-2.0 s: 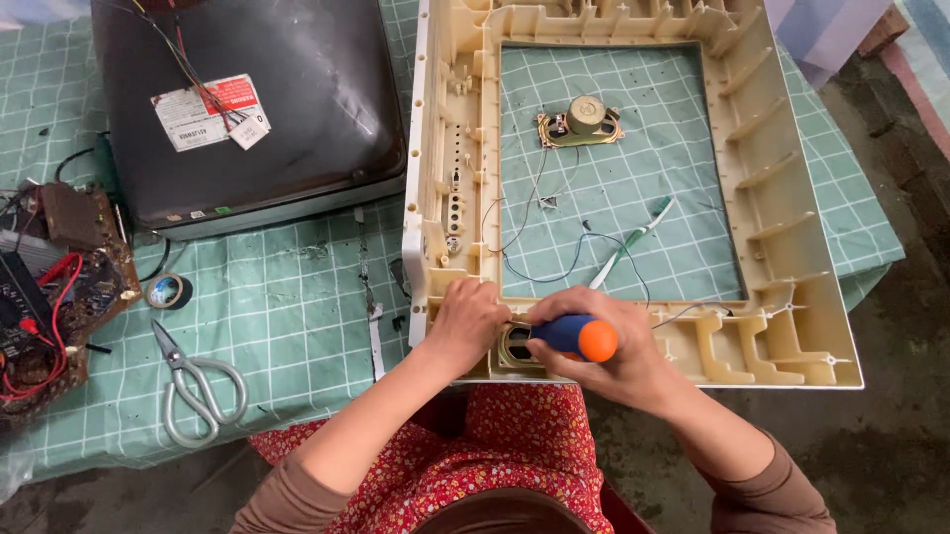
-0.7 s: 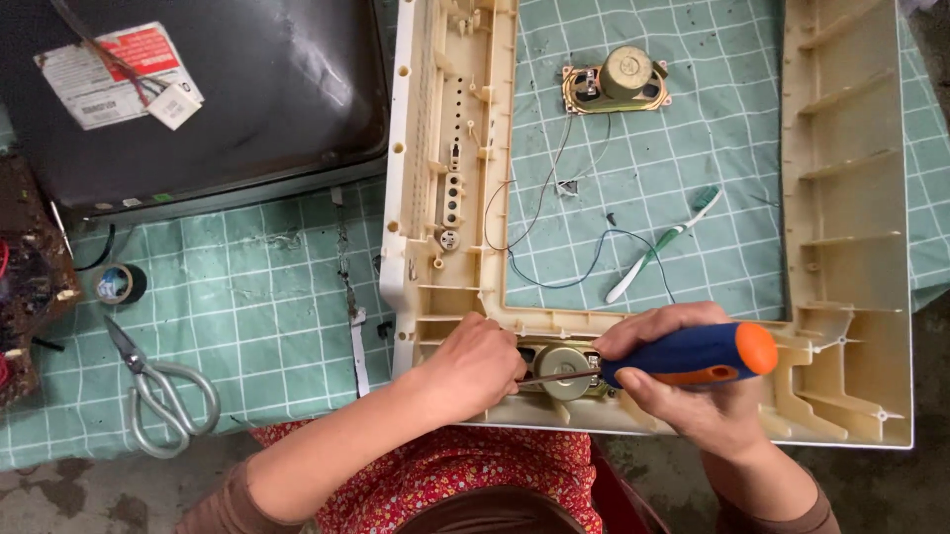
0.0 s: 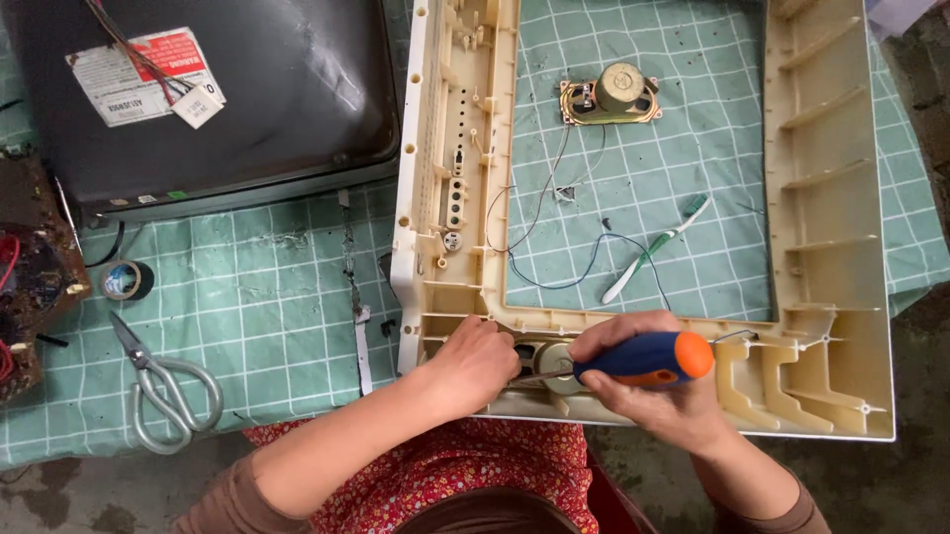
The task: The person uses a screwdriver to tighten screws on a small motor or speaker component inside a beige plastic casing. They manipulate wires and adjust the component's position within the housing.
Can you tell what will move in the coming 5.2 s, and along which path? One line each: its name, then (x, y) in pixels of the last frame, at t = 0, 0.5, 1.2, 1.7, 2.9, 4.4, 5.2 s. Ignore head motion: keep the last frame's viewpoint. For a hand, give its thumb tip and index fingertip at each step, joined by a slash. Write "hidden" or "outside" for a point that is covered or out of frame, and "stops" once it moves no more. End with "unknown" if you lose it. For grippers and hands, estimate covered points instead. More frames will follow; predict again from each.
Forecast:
blue and orange screwdriver: (623, 360) (608, 418) (585, 438) (581, 437) (573, 452) (575, 478) (574, 477)
left hand: (496, 370)/(495, 378) (503, 365)/(497, 379) (554, 426)/(548, 419) (562, 438)/(577, 400) (588, 478)/(573, 417) (579, 489)/(574, 442) (575, 487)/(571, 428)
right hand: (585, 379)/(605, 342) (570, 444)/(586, 404) (543, 474)/(564, 413) (609, 507)/(612, 451) (585, 506)/(601, 449) (598, 526)/(596, 462) (594, 518)/(594, 474)

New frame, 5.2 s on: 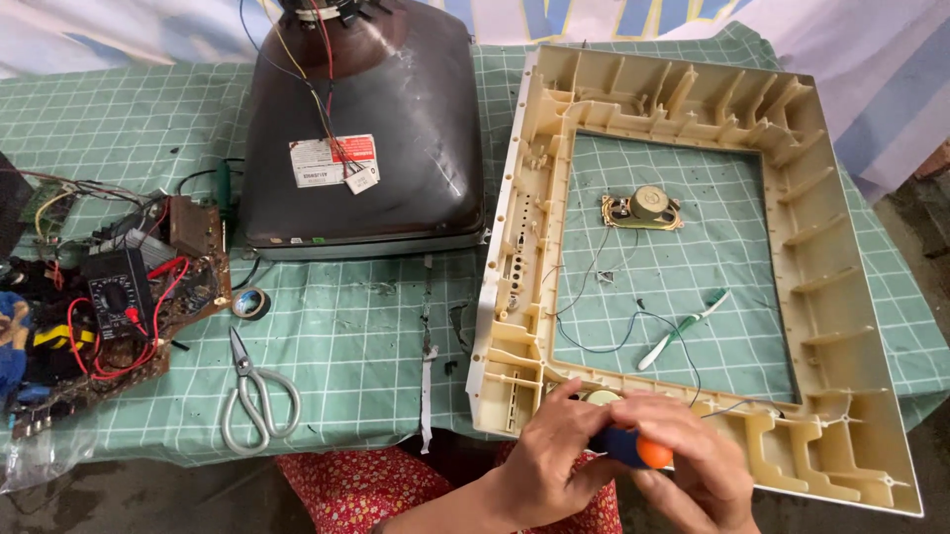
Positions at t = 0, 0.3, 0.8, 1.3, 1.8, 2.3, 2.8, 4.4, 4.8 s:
blue and orange screwdriver: (622, 444) (615, 439) (617, 436) (614, 434) (620, 435) (611, 437) (620, 433) (586, 413) (605, 419)
left hand: (622, 459)/(619, 409) (623, 459)/(614, 415) (619, 456)/(616, 403) (624, 451)/(606, 409) (628, 446)/(616, 410) (619, 450)/(608, 412) (618, 449)/(611, 412) (596, 428)/(586, 387) (610, 438)/(606, 396)
right hand: (638, 475)/(639, 428) (639, 487)/(643, 420) (640, 470)/(649, 424) (625, 471)/(652, 427) (623, 471)/(660, 427) (625, 475)/(648, 421) (638, 473)/(655, 414) outside (645, 465)/(607, 426)

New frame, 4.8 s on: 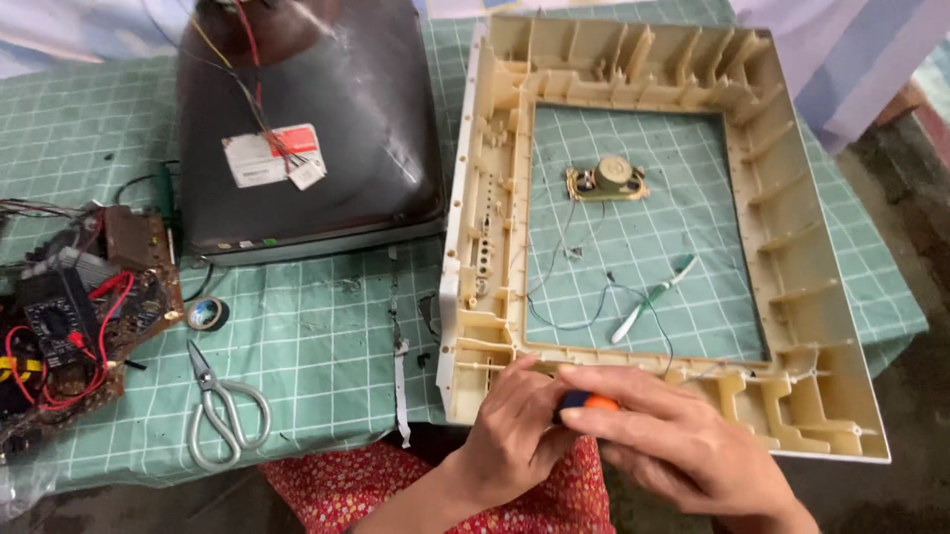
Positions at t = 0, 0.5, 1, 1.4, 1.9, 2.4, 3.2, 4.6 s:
left hand: (581, 422)/(574, 379) (582, 420)/(572, 387) (582, 424)/(575, 394) (578, 425)/(571, 397) (572, 429)/(561, 397) (579, 426)/(574, 390) (581, 427)/(582, 378) (584, 422)/(577, 380)
right hand: (614, 449)/(572, 413) (597, 456)/(576, 400) (602, 462)/(573, 411) (592, 469)/(585, 405) (580, 460)/(586, 400) (592, 447)/(593, 390) (584, 445)/(593, 396) (605, 441)/(595, 395)

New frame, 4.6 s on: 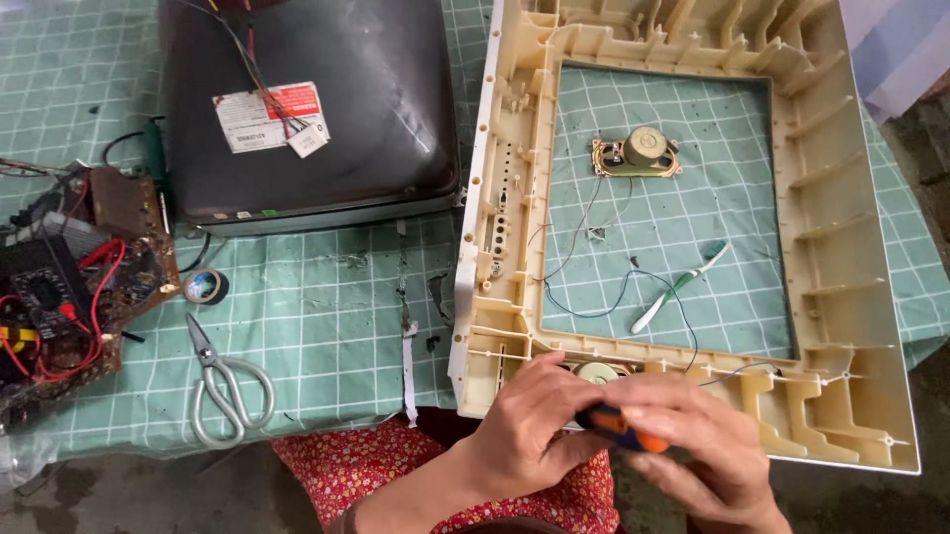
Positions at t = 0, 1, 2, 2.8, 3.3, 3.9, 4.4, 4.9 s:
blue and orange screwdriver: (609, 424) (612, 429) (619, 428) (597, 424) (601, 418) (602, 417) (645, 409) (636, 409)
left hand: (609, 434)/(604, 390) (619, 445)/(611, 401) (621, 440)/(607, 403) (609, 430)/(599, 394) (603, 418)/(594, 397) (596, 425)/(597, 412) (590, 430)/(605, 390) (604, 429)/(599, 389)
right hand: (633, 460)/(626, 411) (634, 467)/(630, 424) (642, 490)/(636, 418) (620, 455)/(602, 423) (608, 456)/(599, 432) (585, 464)/(603, 437) (609, 442)/(609, 424) (651, 444)/(634, 426)

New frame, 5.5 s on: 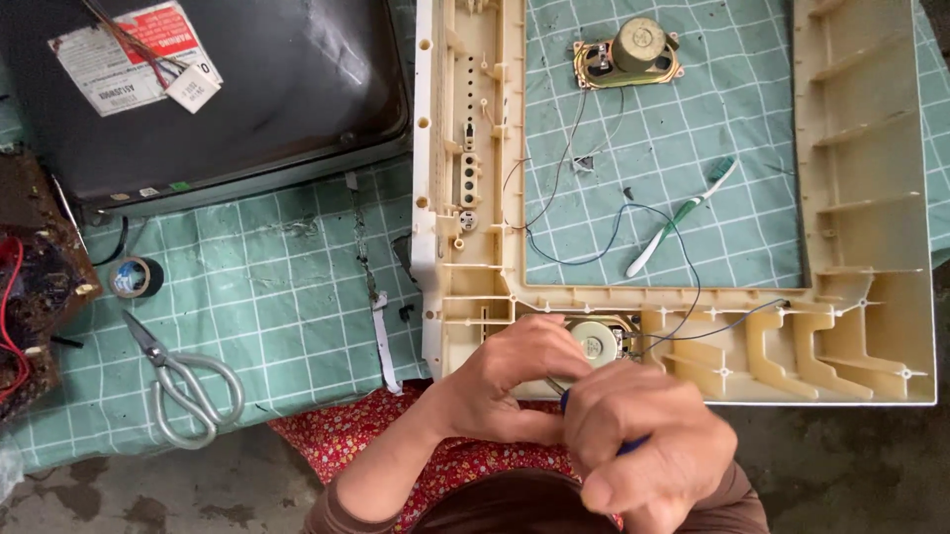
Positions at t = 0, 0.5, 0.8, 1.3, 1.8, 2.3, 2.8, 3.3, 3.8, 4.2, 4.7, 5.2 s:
blue and orange screwdriver: (601, 423) (610, 433) (612, 435) (602, 408) (631, 418) (624, 417) (605, 423) (610, 440) (612, 425) (569, 453) (569, 435) (600, 442)
left hand: (581, 431)/(589, 383) (583, 432)/(597, 388) (573, 440)/(581, 370) (518, 353)/(516, 327) (519, 341)/(515, 321) stops
right hand: (615, 496)/(589, 497) (659, 515)/(607, 499) (620, 476)/(583, 482) (653, 490)/(647, 465) (701, 497)/(694, 488) (679, 490)/(685, 481) (643, 500)/(629, 484) (620, 503)/(633, 492) (641, 475)/(645, 470) (639, 529)/(600, 522) (573, 516)/(588, 505) (646, 506)/(633, 468)

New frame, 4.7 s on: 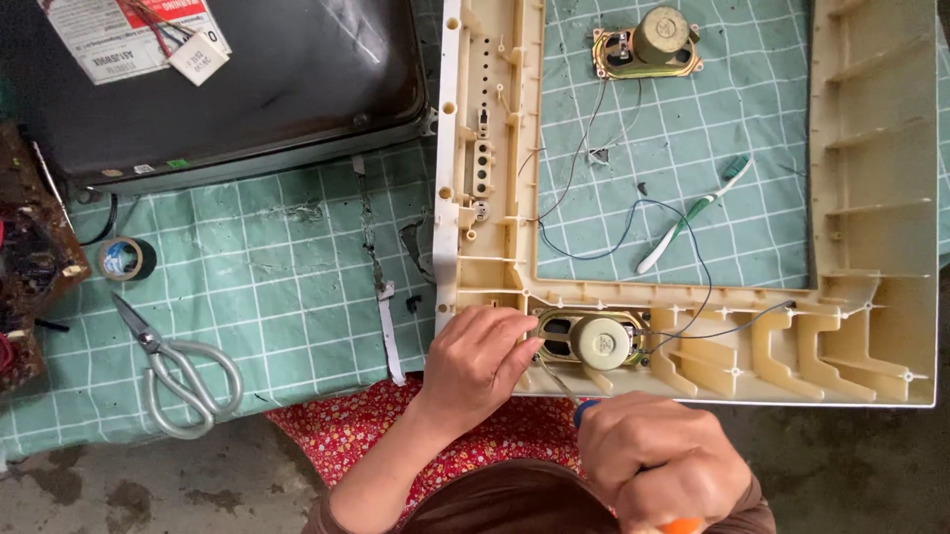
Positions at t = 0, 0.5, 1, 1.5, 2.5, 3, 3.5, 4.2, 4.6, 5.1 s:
blue and orange screwdriver: (616, 444) (643, 450) (629, 437) (626, 439) (940, 323) (922, 326) (921, 320) (784, 249) (885, 325) (916, 378)
small dark screw: hidden hidden hidden hidden hidden hidden hidden (612, 249) (600, 239) (624, 270)
left hand: (539, 341)/(533, 323) (541, 341)/(533, 319) (542, 343)/(534, 323) (543, 342)/(536, 323) (563, 338)/(560, 317) (610, 182)/(618, 188) (622, 202)/(644, 192) (611, 257)/(611, 242) (597, 255)/(602, 237) (615, 282)/(626, 265)
right hand: (632, 532)/(632, 515) (694, 518)/(680, 478) (642, 508)/(651, 486) (633, 504)/(660, 495) outside outside outside (746, 222)/(783, 222) (830, 308)/(870, 298) outside

